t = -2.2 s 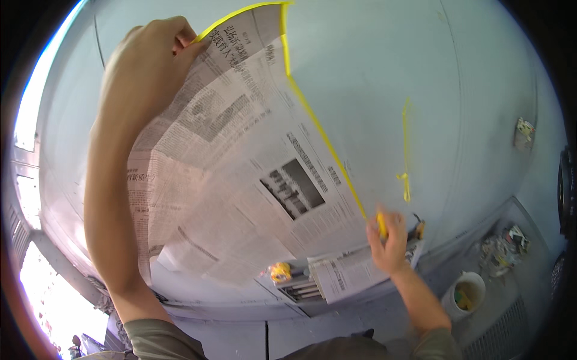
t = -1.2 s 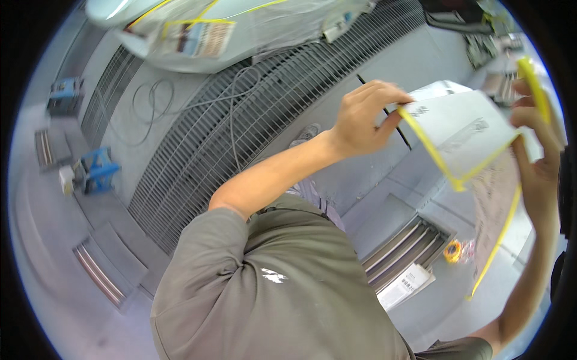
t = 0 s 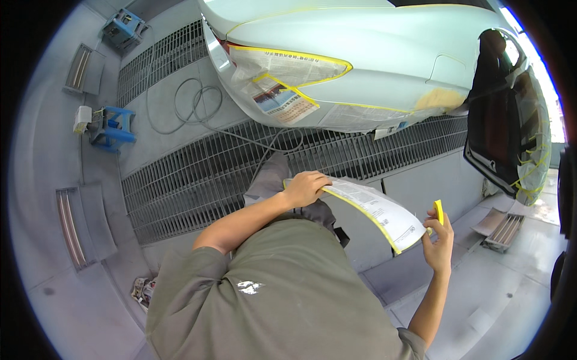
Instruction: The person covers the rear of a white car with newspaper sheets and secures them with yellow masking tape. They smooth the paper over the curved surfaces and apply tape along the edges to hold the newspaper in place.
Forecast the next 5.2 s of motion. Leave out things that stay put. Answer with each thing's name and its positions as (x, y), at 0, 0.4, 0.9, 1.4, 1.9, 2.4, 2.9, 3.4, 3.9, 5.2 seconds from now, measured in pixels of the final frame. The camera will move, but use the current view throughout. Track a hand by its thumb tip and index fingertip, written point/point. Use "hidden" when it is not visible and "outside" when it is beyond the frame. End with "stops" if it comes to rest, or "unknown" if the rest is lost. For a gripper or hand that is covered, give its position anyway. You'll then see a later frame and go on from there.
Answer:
newspaper sheet edged with yellow tape: (379, 207) (393, 185) (361, 179) (293, 125) (298, 119) (292, 112) (293, 107) (298, 110) (298, 110) (281, 96)
yellow masking tape roll: (439, 212) (434, 179) (396, 201) (360, 140) (364, 118) (365, 111) (369, 110) (370, 111) (370, 110) (320, 134)
left hand: (324, 189)/(329, 183) (313, 182)/(317, 176) (294, 167)/(300, 164) (255, 123)/(260, 117) (256, 104)/(254, 98) (256, 90)/(250, 90) (258, 85)/(251, 86) (285, 105)/(292, 102) (316, 117)/(327, 101) (314, 127)/(328, 112)
right hand: (424, 233)/(427, 227) (422, 201)/(425, 195) (386, 215)/(388, 208) (343, 145)/(345, 142) (339, 113)/(350, 110) (342, 106)/(346, 105) (348, 103)/(351, 101) (346, 101)/(349, 101) (345, 101)/(348, 101) (301, 142)/(306, 138)

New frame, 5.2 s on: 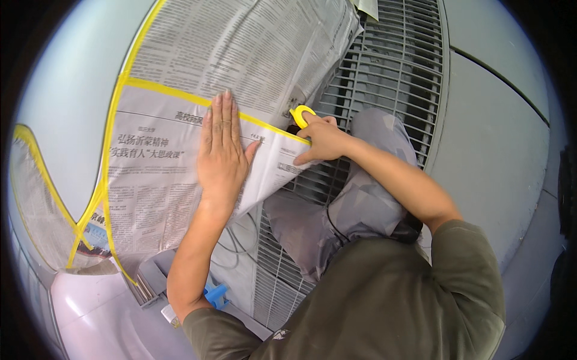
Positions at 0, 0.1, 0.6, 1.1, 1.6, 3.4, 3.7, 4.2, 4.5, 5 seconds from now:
newspaper sheet edged with yellow tape: (176, 184) (174, 186) (174, 183) (174, 187) (163, 190) (177, 172) (175, 181) stops
yellow masking tape roll: (304, 117) (307, 122) (316, 131) (318, 116) (308, 113) (312, 69) (306, 79) (307, 160) (292, 94) (284, 100)
left hand: (259, 139)/(229, 102) (266, 145)/(244, 107) (278, 149)/(276, 116) (287, 128)/(278, 118) (256, 119)/(248, 96) (281, 167)/(279, 132) (270, 196)/(262, 166) (286, 177)/(280, 176) (252, 164)/(252, 171) (266, 165)/(254, 156)
right hand: (298, 163)/(300, 145) (300, 160)/(302, 148) (308, 160)/(309, 153) (304, 137)/(304, 130) (287, 125)/(287, 120) (265, 126)/(285, 85) (291, 119)/(285, 101) (318, 176)/(297, 178) (285, 114)/(279, 108) (269, 116)/(276, 113)

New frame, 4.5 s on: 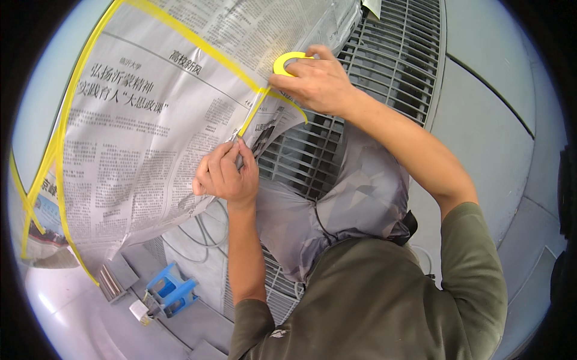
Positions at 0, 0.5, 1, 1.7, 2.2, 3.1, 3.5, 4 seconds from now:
newspaper sheet edged with yellow tape: (149, 148) (149, 148) (149, 148) (156, 193) (138, 204) (140, 194) (134, 192) (146, 154)
yellow masking tape roll: (293, 68) (284, 73) (317, 72) outside (80, 91) (75, 129) (86, 107) (62, 128)
left hand: (239, 141)/(238, 148) (253, 144)/(243, 130) (272, 137)/(261, 99) (162, 159)/(101, 118) (133, 210)/(92, 195) (123, 199)/(84, 188) (120, 210)/(99, 217) (167, 194)/(160, 193)
right hand: (282, 89)/(276, 82) (265, 89)/(272, 87) (306, 62)/(307, 61) (209, 81)/(157, 63) (142, 138)/(92, 152) (139, 143)/(91, 135) (143, 135)/(95, 123) (125, 139)/(78, 121)

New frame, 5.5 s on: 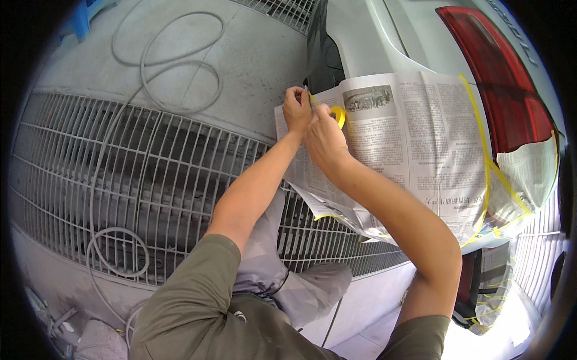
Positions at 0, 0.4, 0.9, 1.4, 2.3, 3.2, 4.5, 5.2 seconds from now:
newspaper sheet edged with yellow tape: (406, 157) (405, 159) (454, 248) stops
yellow masking tape roll: (334, 118) (332, 111) (310, 94) (311, 192) (445, 256) (439, 249) (437, 262) (442, 253)
left hand: (305, 90)/(302, 93) (312, 87)/(303, 79) (283, 95)/(279, 81) (305, 130)/(300, 101) (466, 230)/(469, 232) (448, 222)/(482, 223) (438, 259)/(437, 254) (476, 231)/(479, 232)
right hand: (317, 137)/(323, 131) (313, 125)/(317, 119) (269, 113)/(279, 114) (281, 218)/(292, 185) (438, 257)/(450, 255) (436, 249)/(446, 245) (431, 264)/(437, 266) (446, 249)/(449, 242)

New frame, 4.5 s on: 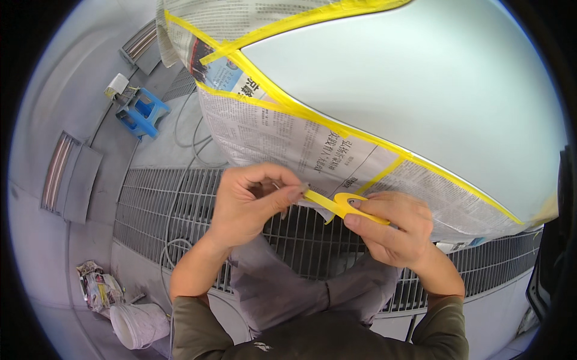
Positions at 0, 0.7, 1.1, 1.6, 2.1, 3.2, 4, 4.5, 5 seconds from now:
yellow masking tape roll: (362, 209) (399, 194) (395, 197) (395, 196) (398, 195) (447, 202) (486, 216) (506, 221) (518, 230)
left hand: (294, 187)/(296, 179) (239, 94)/(260, 86) (239, 94)/(265, 87) (235, 98)/(268, 91) (241, 112)/(263, 90) (306, 151)/(303, 110) (364, 181)/(379, 138) (403, 197)/(433, 159) (421, 206)/(455, 168)
right hand: (360, 218)/(348, 214) (409, 182)/(402, 163) (405, 183)/(397, 165) (403, 184)/(396, 165) (405, 185)/(401, 165) (456, 189)/(461, 171) (497, 203)/(500, 190) (516, 211)/(515, 201) (528, 219)/(526, 215)

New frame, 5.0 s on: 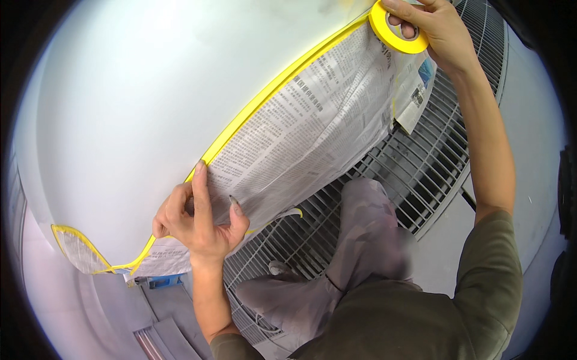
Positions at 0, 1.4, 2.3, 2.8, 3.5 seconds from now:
yellow masking tape roll: (399, 25) (396, 16) (394, 16) (391, 6) (409, 22)
left hand: (238, 203)/(199, 165) (323, 106)/(313, 51) (365, 60)/(363, 16) (365, 49)/(348, 31) (376, 185)/(390, 162)
right hand: outside (379, 1)/outside (373, 5)/(364, 0) (376, 9)/(372, 3) (386, 33)/(373, 17)

